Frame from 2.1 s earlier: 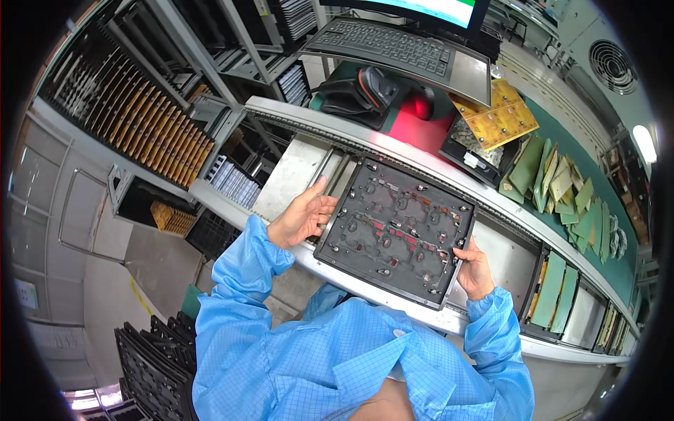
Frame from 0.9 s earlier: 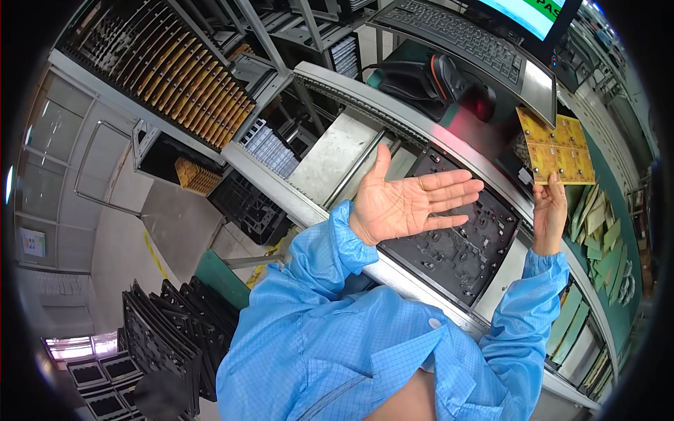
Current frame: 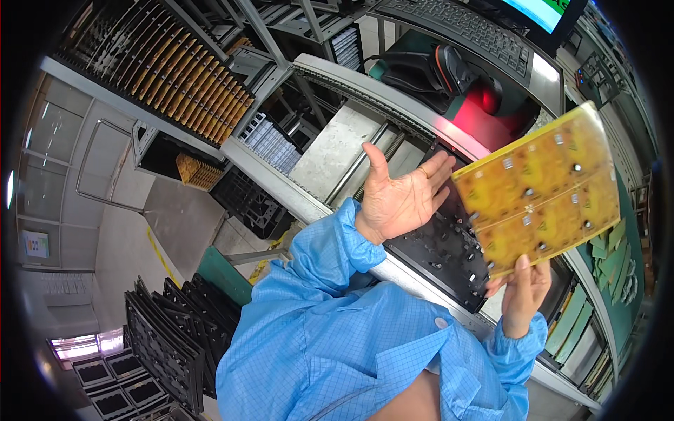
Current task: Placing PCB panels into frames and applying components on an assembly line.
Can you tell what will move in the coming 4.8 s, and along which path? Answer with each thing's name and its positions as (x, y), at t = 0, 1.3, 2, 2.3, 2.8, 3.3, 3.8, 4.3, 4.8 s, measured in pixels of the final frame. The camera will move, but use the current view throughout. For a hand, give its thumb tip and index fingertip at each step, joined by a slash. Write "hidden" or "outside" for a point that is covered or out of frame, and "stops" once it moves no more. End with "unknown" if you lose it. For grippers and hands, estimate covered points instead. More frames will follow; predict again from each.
yellow three-board PCB strip: (549, 223) (504, 231) (499, 229) (513, 225) (505, 177) (489, 144) (496, 153) (530, 210) (557, 189)
yellow three-board PCB strip: (532, 167) (487, 180) (482, 180) (506, 175) (510, 136) (499, 110) (511, 119) (489, 190) (515, 159)
left hand: (358, 142)/(454, 158) (358, 153)/(457, 154) (370, 158)/(466, 155) (446, 198)/(461, 180) (410, 161)/(421, 155) (401, 167)/(412, 157) (399, 166)/(407, 152) (492, 199)/(494, 168) (521, 176)/(511, 146)
right hand: (527, 254)/(519, 243) (478, 265)/(469, 258) (479, 261)/(467, 252) (487, 252)/(478, 241) (523, 184)/(515, 177) (498, 149)/(487, 147) (497, 163)/(493, 161) (517, 222)/(546, 184) (535, 193)/(564, 185)

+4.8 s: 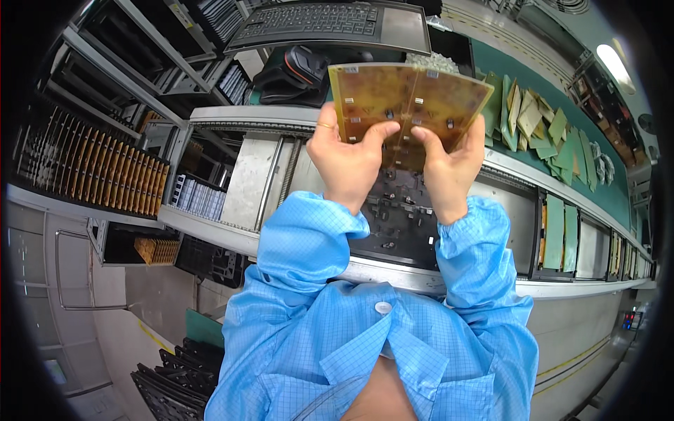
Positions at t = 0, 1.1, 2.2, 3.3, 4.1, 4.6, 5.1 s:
yellow three-board PCB strip: (442, 114) (403, 175) (424, 183) stops
yellow three-board PCB strip: (374, 111) (235, 181) (405, 220) (427, 227) stops
left hand: (390, 122)/(366, 101) (237, 174)/(216, 169) (332, 203)/(331, 161) (394, 200)/(399, 187) (391, 195)/(405, 190) (414, 274)/(422, 241) (416, 256)/(420, 244)
right hand: (419, 130)/(446, 106) (397, 178)/(385, 153) (443, 217)/(433, 206) (431, 217)/(439, 210) (431, 223)/(434, 217) (482, 234)/(483, 226) (480, 268)/(484, 252)

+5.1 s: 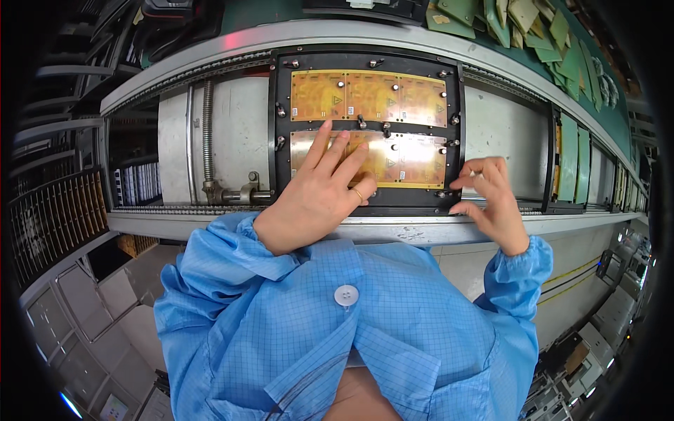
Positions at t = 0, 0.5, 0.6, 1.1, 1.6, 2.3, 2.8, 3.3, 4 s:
left hand: (362, 198)/(364, 180) (360, 185)/(360, 181) (362, 186)/(364, 181) (284, 197)/(289, 178) (298, 190)/(307, 178) (295, 144)/(297, 138) (295, 116)/(286, 100) (298, 105)/(294, 88) (316, 71)/(298, 65)
right hand: (456, 203)/(460, 182) (457, 185)/(448, 179) (457, 185)/(446, 180) (409, 197)/(371, 178) (393, 198)/(352, 174) (389, 196)/(348, 169) (389, 198)/(349, 171) stops

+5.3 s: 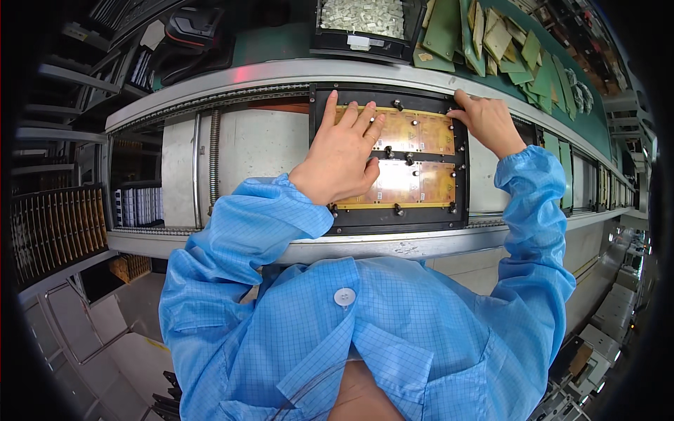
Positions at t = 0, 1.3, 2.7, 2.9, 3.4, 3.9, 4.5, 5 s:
small white connector: hidden hidden hidden hidden hidden (375, 182) (384, 107) (385, 109)
small white connector: hidden hidden hidden hidden hidden hidden (288, 148) (279, 121)
left hand: (373, 159)/(379, 116) (380, 161)/(386, 116) (367, 4)/(371, 0) (365, 107)/(372, 108) (341, 192)/(357, 175) (324, 180)/(327, 169) (285, 149)/(287, 145) (279, 126)/(279, 119)
right hand: (452, 111)/(465, 106) (463, 147)/(465, 141) (428, 153)/(412, 147) (439, 152)/(424, 146) (398, 183)/(392, 175) (383, 185)/(380, 176) (391, 109)/(384, 101) (389, 111)/(379, 96)

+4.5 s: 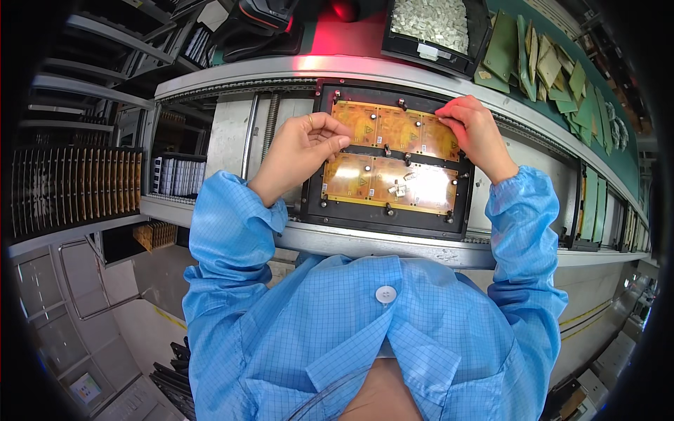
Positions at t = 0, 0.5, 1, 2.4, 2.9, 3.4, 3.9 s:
small white connector: (440, 117) (437, 116) (461, 123) stops
small white connector: (351, 140) (346, 113) (358, 105) (384, 108) stops
small white connector: hidden hidden hidden hidden (392, 126) (398, 118) (410, 114)
left hand: (347, 141)/(348, 138) (343, 118)/(342, 111) (355, 108)/(357, 102) (402, 180)/(399, 174) (385, 129)/(394, 128) (389, 119)/(398, 116) (407, 118)/(409, 111)
right hand: (449, 119)/(443, 110) (447, 121)/(439, 105) (472, 132)/(468, 115) (460, 175)/(453, 165) (456, 175)/(450, 164) (458, 173)/(455, 167) (430, 201)/(427, 189)

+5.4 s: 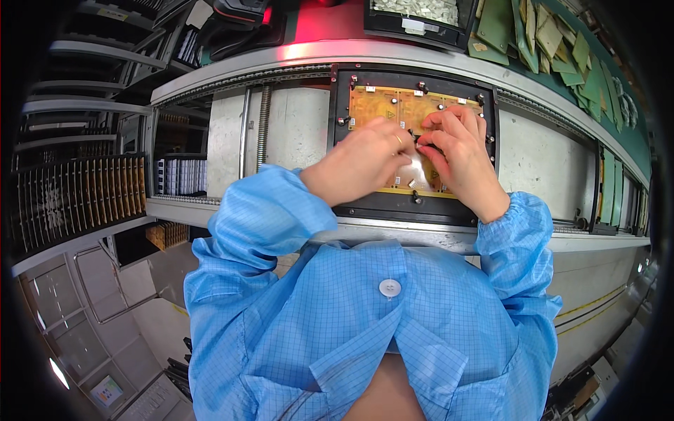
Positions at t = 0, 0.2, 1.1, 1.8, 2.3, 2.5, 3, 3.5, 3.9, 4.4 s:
black PCB carrier frame: (415, 140) (415, 140) (415, 140) (415, 140) (415, 140) (415, 140) (415, 140) (435, 144) (428, 142) (369, 150)
yellow three-board PCB strip: (418, 111) (418, 111) (418, 111) (418, 111) (418, 111) (418, 111) (418, 111) (418, 111) (418, 111) (386, 114)
yellow three-board PCB strip: (415, 171) (415, 171) (415, 171) (415, 171) (415, 171) (415, 171) (415, 171) (415, 171) (415, 171) (382, 181)
small white connector: (370, 88) (370, 88) (370, 88) (370, 88) (370, 88) (370, 88) (370, 88) (370, 88) (370, 88) (336, 89)
small white connector: (417, 146) (419, 146) (429, 148) (429, 148) (429, 148) (429, 148) (429, 148) (429, 148) (429, 148) (440, 153)
small white connector: (411, 158) (380, 125) (379, 142) (382, 143) hidden hidden hidden (384, 142) stops
small white connector: (412, 183) (412, 183) (421, 179) (443, 175) (468, 171) (488, 150) hidden hidden hidden hidden
left hand: (407, 165)/(409, 154) (382, 132)/(378, 125) (374, 147)/(378, 138) (375, 149)/(382, 139) (374, 165)/(385, 142) (375, 164)/(384, 139) (372, 157)/(385, 142) (325, 150)/(342, 133) (318, 144)/(337, 136) (332, 149)/(352, 140)
right hand: (431, 151)/(429, 143) (428, 150)/(428, 142) (433, 182)/(431, 176) (454, 180)/(452, 173) (475, 177)/(474, 170) (497, 151)/(494, 140) outside (500, 186)/(479, 158) (516, 189)/(511, 163) (483, 39)/(508, 44)

